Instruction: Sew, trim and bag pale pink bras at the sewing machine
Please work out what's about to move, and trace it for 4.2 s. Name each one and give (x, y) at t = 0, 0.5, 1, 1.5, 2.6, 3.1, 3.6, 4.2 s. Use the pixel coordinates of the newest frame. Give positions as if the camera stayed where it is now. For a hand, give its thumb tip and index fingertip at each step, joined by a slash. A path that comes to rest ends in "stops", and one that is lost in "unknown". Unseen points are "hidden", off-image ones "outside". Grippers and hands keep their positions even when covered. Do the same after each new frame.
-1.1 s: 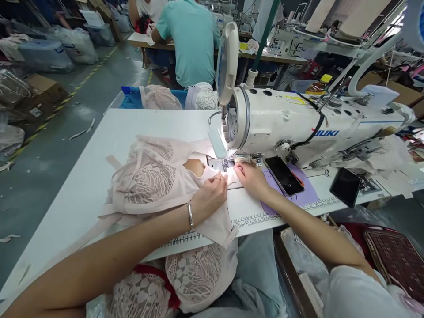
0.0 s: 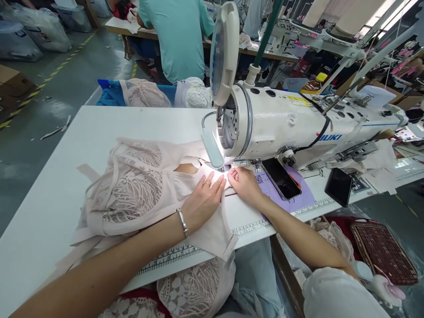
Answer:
pale pink lace bra: (146, 194) (146, 194) (146, 196) (154, 191) (164, 189) (164, 188) (163, 187) (163, 184)
left hand: (214, 192)/(225, 180) (216, 190)/(225, 179) (219, 190)/(224, 180) (229, 200)/(221, 190) (227, 195)/(226, 185) (223, 192)/(228, 182) (224, 189)/(227, 181) (222, 186)/(228, 180)
right hand: (230, 174)/(233, 181) (228, 175)/(231, 181) (230, 184)/(220, 178) (231, 179)/(222, 176) (232, 180)/(223, 176) (238, 179)/(223, 173) (238, 179)/(223, 172) (235, 177)/(222, 171)

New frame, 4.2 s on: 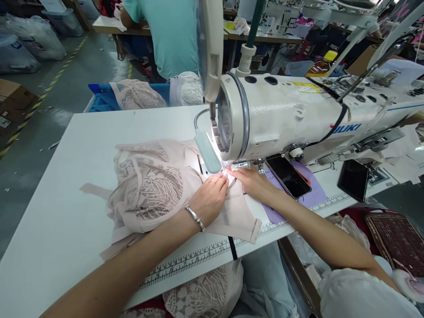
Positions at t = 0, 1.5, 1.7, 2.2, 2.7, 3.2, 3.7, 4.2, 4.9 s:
left hand: (223, 189)/(230, 181) (221, 189)/(228, 178) (222, 189)/(228, 178) (222, 186)/(223, 182) (219, 186)/(221, 180) (218, 179)/(220, 182) (217, 183)/(221, 179) (218, 183)/(221, 181) (221, 186)/(223, 186)
right hand: (237, 177)/(224, 172) (238, 179)/(224, 172) (239, 178)/(226, 173) (239, 178)/(225, 173) (242, 181)/(224, 181) (230, 180)/(230, 179) (233, 187)/(224, 186) (236, 184)/(225, 186) (244, 180)/(231, 184)

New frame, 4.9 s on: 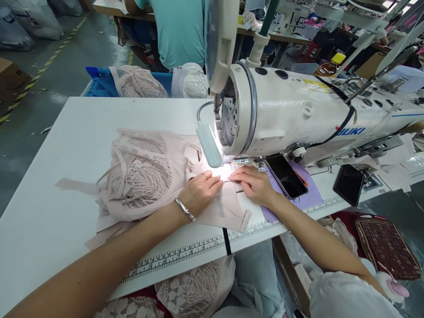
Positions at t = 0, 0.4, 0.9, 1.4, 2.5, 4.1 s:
left hand: (219, 182)/(222, 182) (220, 184)/(220, 186) (216, 184)/(220, 176) (219, 184)/(218, 179) (216, 175)/(217, 170) (218, 212)/(230, 202)
right hand: (243, 177)/(230, 181) (240, 180)/(227, 184) (239, 182)/(226, 185) (241, 182)/(225, 183) (240, 179)/(221, 171) (245, 171)/(234, 171)

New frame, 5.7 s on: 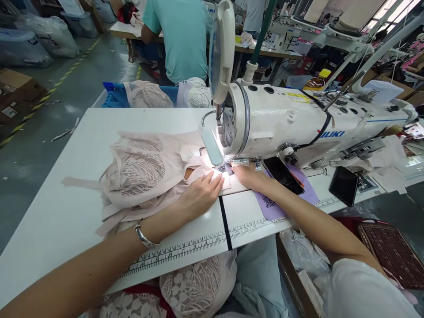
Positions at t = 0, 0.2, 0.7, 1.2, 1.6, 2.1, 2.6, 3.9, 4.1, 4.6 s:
left hand: (212, 187)/(222, 180) (214, 190)/(224, 181) (214, 190)/(224, 180) (213, 191)/(224, 181) (213, 189)/(222, 181) (215, 177)/(219, 180) (221, 184)/(221, 190) (219, 192)/(228, 182) (218, 191)/(229, 182) (226, 191)/(218, 188)
right hand: (229, 169)/(229, 172) (227, 169)/(231, 175) (242, 175)/(246, 181) (256, 185)/(257, 190) (228, 182)/(232, 183) (234, 180)/(230, 181) (232, 180)/(231, 180) (233, 188)/(227, 179) (233, 187)/(225, 178) (230, 181)/(226, 179)

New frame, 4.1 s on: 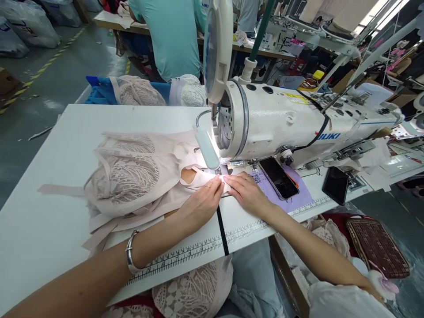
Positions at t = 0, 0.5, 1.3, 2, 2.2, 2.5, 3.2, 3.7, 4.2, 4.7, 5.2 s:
pale pink lace bra: (141, 179) (143, 178) (152, 177) (159, 174) (160, 173) (159, 174) (160, 173) (159, 174) (159, 174) (153, 171) (149, 169)
left hand: (214, 193)/(225, 184) (222, 193)/(214, 190) (219, 195)/(220, 187) (223, 193)/(224, 184) (222, 192)/(224, 183) (221, 191)/(224, 183) (223, 189)/(224, 182) (222, 188)/(221, 182) (219, 188)/(225, 179) (206, 186)/(211, 181) (207, 180)/(209, 182)
right hand: (229, 189)/(220, 179) (226, 183)/(221, 181) (231, 181)/(217, 175) (238, 176)/(220, 175) (237, 176)/(220, 175) (237, 176)/(220, 173) (237, 176)/(220, 172) (237, 176)/(220, 170) (235, 175)/(219, 171) (235, 180)/(221, 176) (225, 184)/(220, 176)

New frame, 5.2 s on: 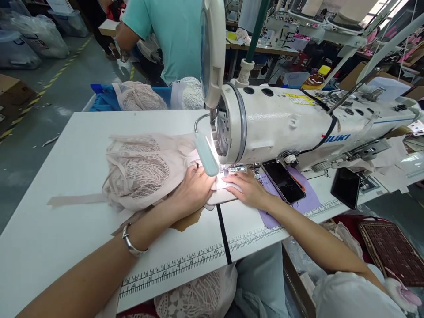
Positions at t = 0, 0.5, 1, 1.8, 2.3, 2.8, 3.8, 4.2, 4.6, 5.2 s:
pale pink lace bra: (150, 175) (150, 174) (150, 176) (150, 176) (149, 175) (149, 173) (147, 174) (137, 173) (127, 172) (108, 171)
orange thread snips: (300, 186) (300, 186) (300, 186) (300, 186) (300, 186) (300, 186) (300, 186) (300, 186) (303, 186) (308, 192)
left hand: (208, 185)/(211, 187) (207, 186)/(216, 184) (215, 190)/(221, 191) (210, 190)/(219, 186) (209, 184)/(216, 186) (209, 177)/(217, 182) (210, 177)/(209, 180) unknown
right hand: (227, 188)/(222, 180) (232, 185)/(222, 180) (238, 188)/(223, 189) (237, 187)/(224, 189) (237, 186)/(222, 183) (238, 186)/(220, 178) (238, 180)/(225, 174) (243, 183)/(241, 184) (311, 185)/(304, 187) (309, 194)/(308, 193)

